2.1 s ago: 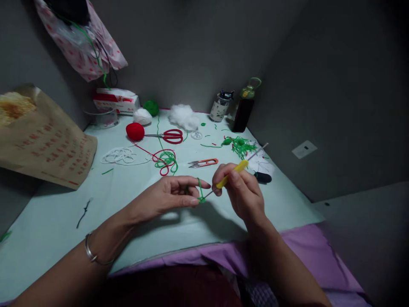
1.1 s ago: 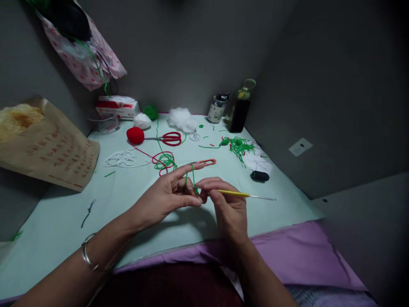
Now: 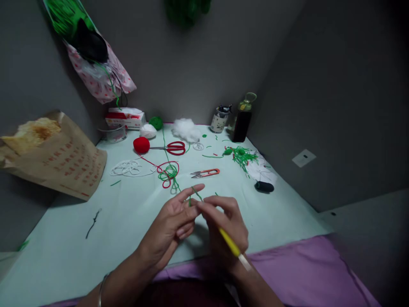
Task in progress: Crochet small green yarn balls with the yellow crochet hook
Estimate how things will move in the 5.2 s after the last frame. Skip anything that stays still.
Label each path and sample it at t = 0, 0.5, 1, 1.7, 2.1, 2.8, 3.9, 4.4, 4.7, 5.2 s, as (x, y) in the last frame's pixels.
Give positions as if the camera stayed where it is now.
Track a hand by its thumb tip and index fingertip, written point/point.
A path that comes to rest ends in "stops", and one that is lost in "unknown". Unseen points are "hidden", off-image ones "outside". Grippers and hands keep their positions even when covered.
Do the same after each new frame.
yellow crochet hook: (230, 242) (238, 207) (247, 211) (241, 207) (229, 239) (242, 204) (238, 216) (233, 208) (236, 208) (235, 201)
small green yarn crochet piece: (201, 206) (199, 204) (193, 201) (194, 207) (194, 206) (193, 203) (198, 207) (197, 207) (197, 206) (200, 208)
left hand: (204, 205)/(202, 184) (202, 205)/(201, 186) (200, 202)/(202, 190) (198, 203)/(199, 187) (200, 205)/(201, 191) (198, 203)/(201, 191) (201, 206)/(202, 192) (200, 208)/(203, 192) (196, 201)/(203, 193) (201, 204)/(203, 192)
right hand: (207, 214)/(200, 205) (211, 201)/(205, 200) (217, 205)/(209, 202) (217, 205)/(207, 208) (207, 216)/(196, 210) (218, 202)/(210, 202) (207, 209)/(199, 206) (211, 203)/(203, 205) (213, 203)/(205, 205) (218, 201)/(209, 204)

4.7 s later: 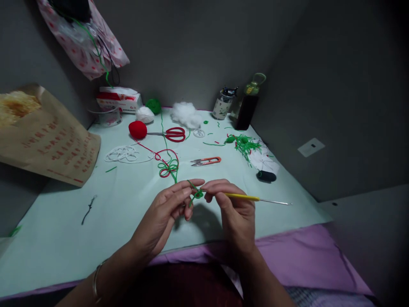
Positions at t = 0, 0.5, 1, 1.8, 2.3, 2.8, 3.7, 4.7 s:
yellow crochet hook: (242, 197) (241, 190) (254, 204) (239, 202) (228, 232) (217, 235) (241, 226) (244, 196)
left hand: (197, 189)/(204, 181) (203, 192)/(205, 179) (203, 194)/(206, 181) (204, 198)/(205, 181) (203, 195)/(204, 179) stops
right hand: (215, 191)/(208, 193) (222, 190)/(212, 193) (220, 198)/(209, 197) (215, 194)/(207, 194) (209, 206)/(199, 199) (205, 205)/(195, 196) (213, 206)/(202, 199) (218, 190)/(211, 190)

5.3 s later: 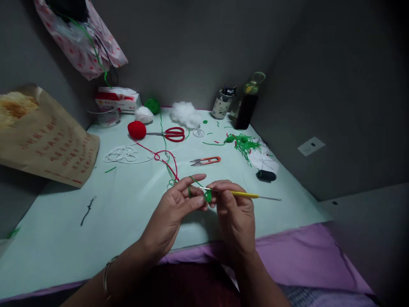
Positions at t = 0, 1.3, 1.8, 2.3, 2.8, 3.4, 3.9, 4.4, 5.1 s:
yellow crochet hook: (242, 194) (231, 193) (231, 193) (239, 202) (232, 194) (235, 208) (233, 191) (211, 244) (235, 203)
small green yarn crochet piece: (208, 196) (200, 197) (198, 202) (197, 196) (200, 193) (197, 198) (193, 195) stops
left hand: (209, 195)/(206, 176) (197, 190)/(193, 170) (194, 190)/(195, 173) (186, 188)/(193, 172) (196, 192)/(191, 170) (198, 196)/(195, 175) (193, 195)/(191, 173) (195, 196)/(189, 169) (200, 195)/(195, 170)
right hand: (221, 189)/(215, 188) (213, 190)/(207, 188) (217, 192)/(210, 196) (214, 195)/(208, 195) (217, 190)/(210, 189) (210, 199)/(203, 198) (215, 190)/(207, 191) (198, 210)/(187, 202) (206, 194)/(198, 192)

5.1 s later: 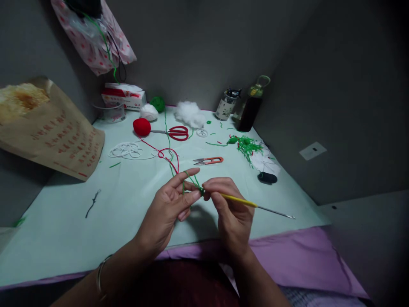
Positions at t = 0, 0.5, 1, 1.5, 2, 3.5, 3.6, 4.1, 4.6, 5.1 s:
yellow crochet hook: (241, 201) (249, 200) (241, 187) (253, 203) (250, 203) (253, 197) (244, 197) (246, 226) (253, 197) (252, 201)
left hand: (206, 192)/(201, 169) (200, 191)/(203, 175) (203, 190)/(203, 173) (204, 190)/(204, 176) (203, 189)/(205, 178) (202, 188)/(204, 176) (205, 189)/(205, 174) (204, 190)/(202, 174) (205, 192)/(207, 177) (203, 187)/(205, 176)
right hand: (212, 192)/(205, 189) (221, 194)/(212, 191) (225, 187)/(214, 189) (220, 196)/(210, 192) (217, 194)/(209, 189) (222, 192)/(214, 190) (220, 191)/(212, 191) (215, 202)/(204, 196) (227, 193)/(216, 194) (220, 192)/(211, 189)

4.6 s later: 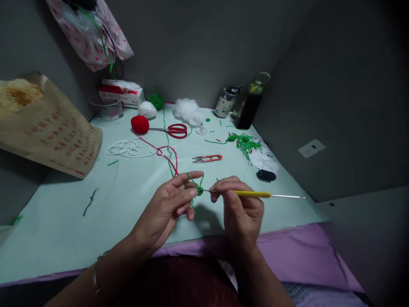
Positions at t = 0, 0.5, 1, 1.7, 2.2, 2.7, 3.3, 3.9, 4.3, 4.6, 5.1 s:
yellow crochet hook: (251, 194) (250, 198) (243, 183) (240, 193) (247, 191) (243, 208) (239, 198) (244, 187) (250, 190) (248, 190) (249, 194)
left hand: (203, 189)/(204, 175) (200, 184)/(203, 173) (202, 186)/(204, 175) (205, 190)/(204, 173) (199, 184)/(199, 171) (197, 184)/(196, 172) (205, 190)/(204, 172) (203, 186)/(203, 173) (198, 183)/(199, 180) (199, 185)/(200, 182) (201, 188)/(199, 185)
right hand: (224, 190)/(214, 191) (218, 189)/(209, 186) (225, 185)/(214, 189) (216, 189)/(208, 189) (217, 187)/(209, 187) (212, 196)/(203, 191) (209, 191)/(202, 187) (220, 183)/(212, 181) (225, 186)/(215, 187) stops

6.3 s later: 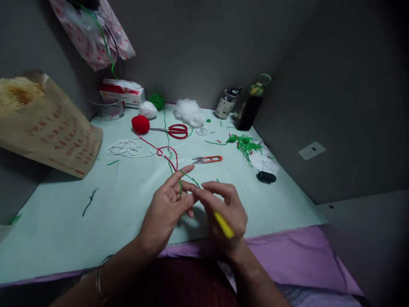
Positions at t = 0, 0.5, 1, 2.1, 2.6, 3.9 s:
yellow crochet hook: (223, 224) (236, 197) (220, 233) (240, 194) (242, 186) (214, 236)
small green yarn crochet piece: (203, 195) (203, 195) (197, 188) (201, 188) (199, 191) (197, 194)
left hand: (204, 193)/(195, 167) (206, 192)/(204, 174) (199, 188)/(196, 171) (205, 188)/(203, 173) stops
right hand: (205, 198)/(197, 191) (213, 189)/(206, 188) (204, 204)/(192, 195) (213, 187)/(206, 186) (225, 184)/(214, 186) (202, 205)/(192, 196)

